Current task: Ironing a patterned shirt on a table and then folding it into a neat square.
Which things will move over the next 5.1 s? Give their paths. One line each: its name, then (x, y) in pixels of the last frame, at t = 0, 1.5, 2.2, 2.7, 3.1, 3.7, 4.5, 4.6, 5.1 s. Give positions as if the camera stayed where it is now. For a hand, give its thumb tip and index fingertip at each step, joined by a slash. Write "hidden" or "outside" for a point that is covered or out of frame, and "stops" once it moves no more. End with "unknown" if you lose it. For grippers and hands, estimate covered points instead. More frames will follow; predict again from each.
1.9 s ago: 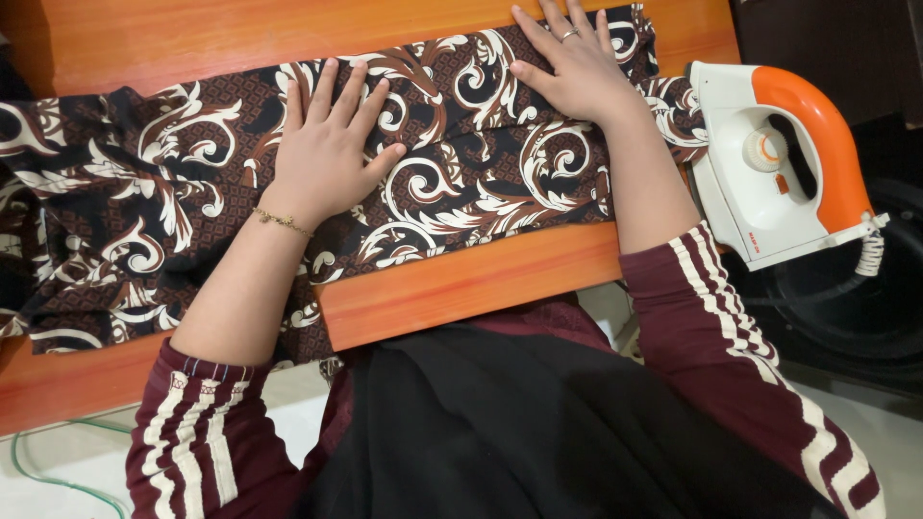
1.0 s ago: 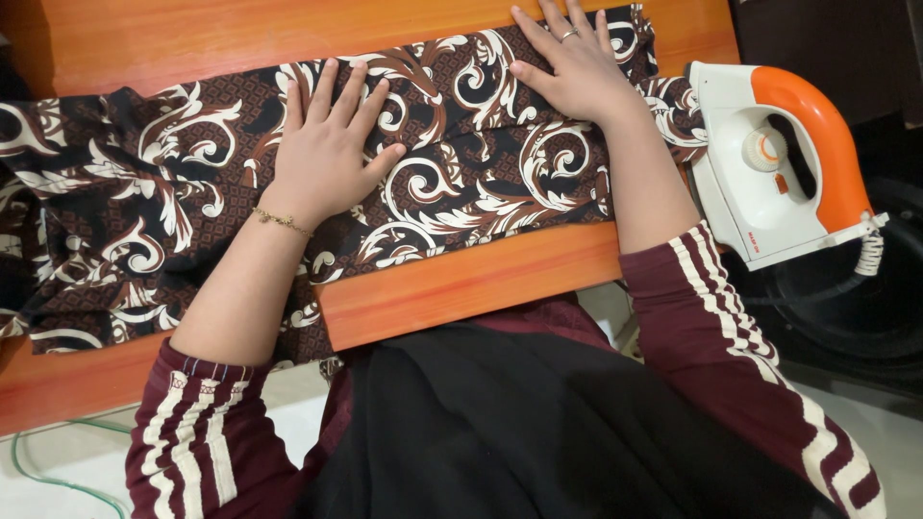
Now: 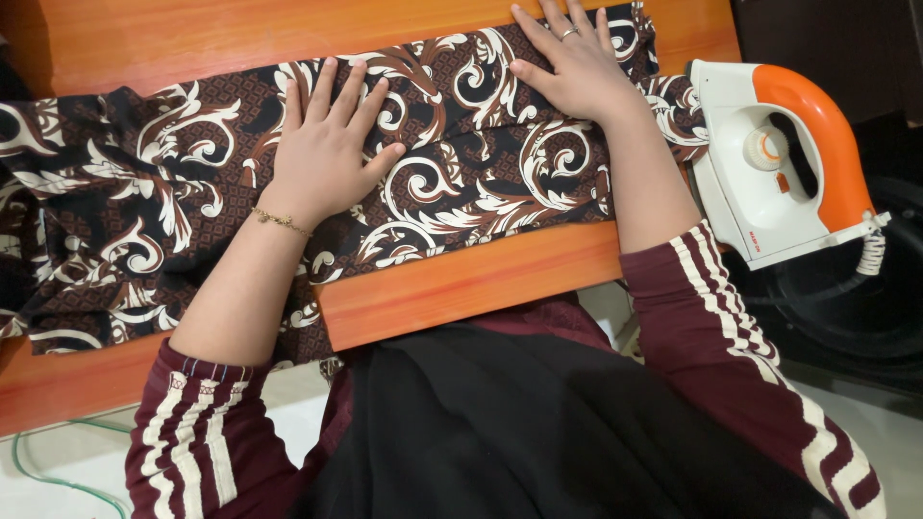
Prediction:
right hand: (514, 61)/(515, 7) (513, 63)/(515, 8) (515, 63)/(514, 8) (514, 63)/(515, 9) (514, 64)/(515, 8) (525, 45)/outside (535, 41)/outside stops

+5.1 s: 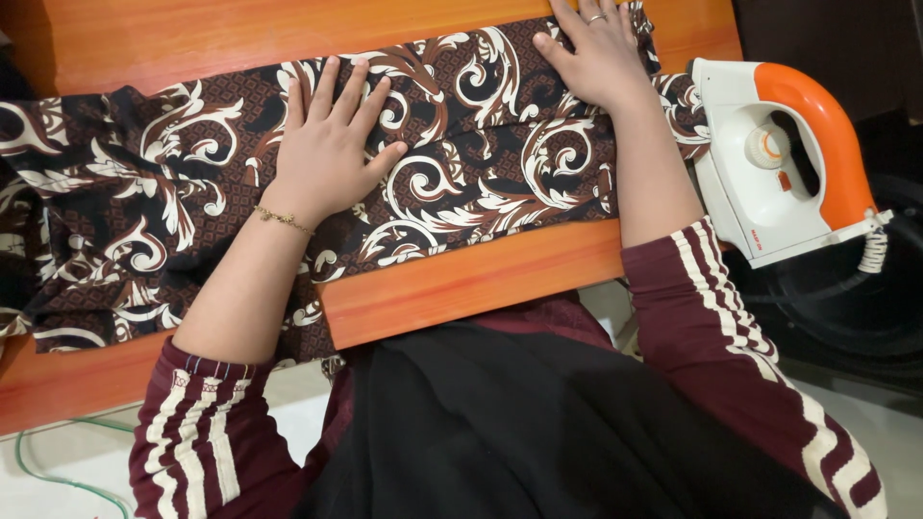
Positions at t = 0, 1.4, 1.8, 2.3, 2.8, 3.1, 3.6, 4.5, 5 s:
brown and black patterned shirt: (325, 187) (325, 187) (325, 187) (325, 187) (325, 186) (324, 185) (322, 182) (336, 172) (336, 172)
left hand: (403, 147)/(387, 80) (402, 147)/(387, 80) (403, 148)/(387, 81) (402, 147)/(386, 80) (403, 146)/(386, 79) (402, 144)/(384, 78) (402, 141)/(386, 74) (342, 127)/(313, 59) (215, 137)/(160, 87)
right hand: (538, 33)/outside (550, 24)/outside (553, 21)/outside (566, 8)/outside outside/(651, 7) outside outside (675, 27)/outside (787, 155)/(833, 122)

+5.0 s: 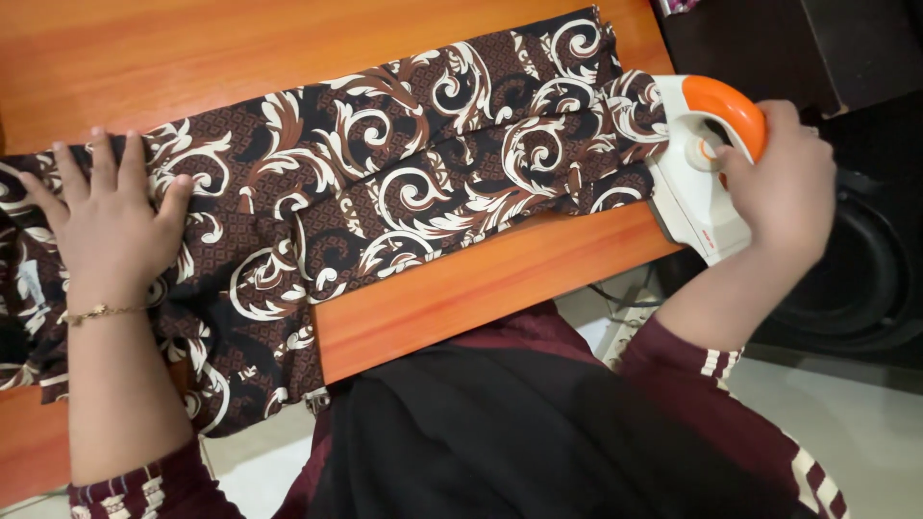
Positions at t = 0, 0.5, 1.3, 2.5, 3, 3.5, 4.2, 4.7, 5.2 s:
white and orange iron: (717, 163) (577, 148) (268, 117) hidden hidden (255, 80) (258, 69) (257, 61) (343, 46)
left hand: (191, 174)/(137, 132) (181, 168)/(131, 127) (119, 173)/(98, 118) (115, 148)/(80, 98) (111, 151)/(104, 103) (108, 144)/(103, 101) (111, 141)/(88, 94) (122, 133)/(72, 66) (186, 128)/(163, 86)

